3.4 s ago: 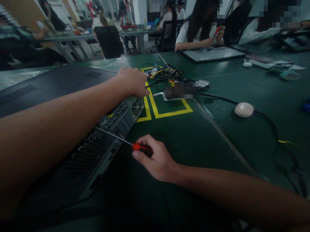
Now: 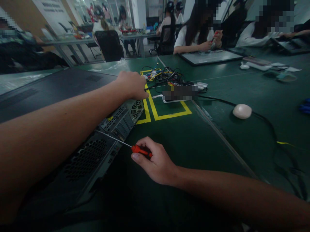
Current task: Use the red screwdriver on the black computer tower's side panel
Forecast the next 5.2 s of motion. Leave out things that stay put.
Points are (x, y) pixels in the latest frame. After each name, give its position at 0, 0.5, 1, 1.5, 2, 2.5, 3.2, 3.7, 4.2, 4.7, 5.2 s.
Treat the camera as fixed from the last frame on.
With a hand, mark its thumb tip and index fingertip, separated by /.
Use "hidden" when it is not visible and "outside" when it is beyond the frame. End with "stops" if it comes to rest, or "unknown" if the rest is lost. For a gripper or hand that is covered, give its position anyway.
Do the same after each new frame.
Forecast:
right hand: (124, 157)/(134, 152) (128, 152)/(131, 158) (121, 160)/(135, 151) (121, 159)/(134, 152) (123, 157)/(132, 153) (124, 161)/(130, 150) (121, 161)/(134, 151) (121, 159)/(133, 152) (124, 157)/(132, 153) (126, 156)/(128, 150) (122, 160)/(134, 151)

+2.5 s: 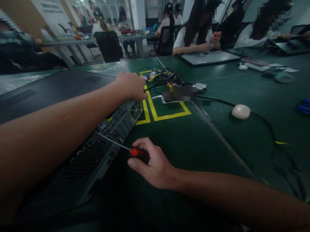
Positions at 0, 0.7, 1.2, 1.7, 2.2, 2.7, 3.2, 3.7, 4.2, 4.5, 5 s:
right hand: (123, 162)/(130, 151) (120, 162)/(133, 152) (120, 161)/(132, 153) (123, 158)/(131, 154) (125, 157)/(127, 151) (121, 161)/(133, 152) (121, 161)/(132, 153) (128, 153)/(129, 154) (127, 160)/(135, 152) (125, 160)/(135, 152) (124, 158)/(134, 154)

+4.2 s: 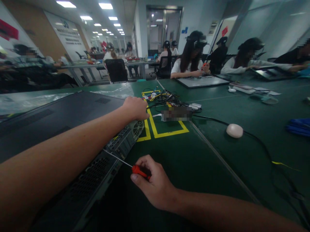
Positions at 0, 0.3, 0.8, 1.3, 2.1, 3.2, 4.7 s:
right hand: (127, 178)/(135, 170) (125, 179)/(135, 170) (125, 177)/(134, 172) (130, 171)/(131, 175) (128, 178)/(136, 171) (128, 173)/(134, 175) (125, 181)/(136, 172)

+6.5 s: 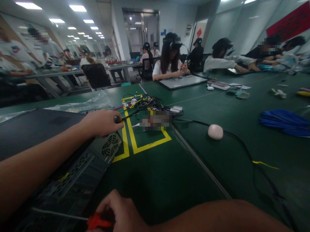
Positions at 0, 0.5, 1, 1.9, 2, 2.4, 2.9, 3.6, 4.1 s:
red and black screwdriver: (91, 221) (89, 221) (91, 222) (97, 213) stops
right hand: outside/(99, 212) outside/(84, 231) outside/(97, 212) outside/(103, 215) outside/(102, 215) outside/(97, 217) outside/(92, 221) outside/(101, 215) outside/(101, 215)

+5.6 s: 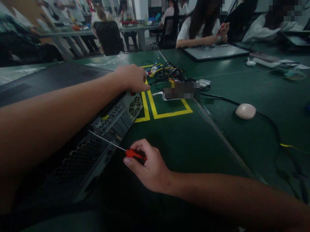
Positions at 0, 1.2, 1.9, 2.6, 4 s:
left hand: (150, 90)/(144, 84) (153, 92)/(144, 84) (153, 94)/(145, 84) (156, 95)/(146, 84) (150, 91)/(145, 84)

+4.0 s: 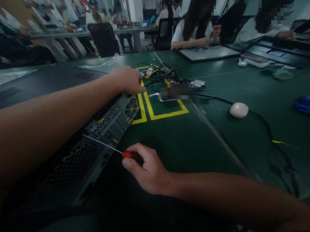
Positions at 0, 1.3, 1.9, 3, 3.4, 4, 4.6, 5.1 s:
left hand: (146, 92)/(141, 85) (143, 88)/(135, 84) (141, 89)/(136, 86) stops
right hand: (111, 163)/(124, 160) (119, 164)/(124, 156) (122, 159)/(128, 152) (112, 167)/(128, 156) (113, 165)/(128, 155) (112, 165)/(127, 155) (119, 159)/(126, 156) (117, 162)/(125, 154)

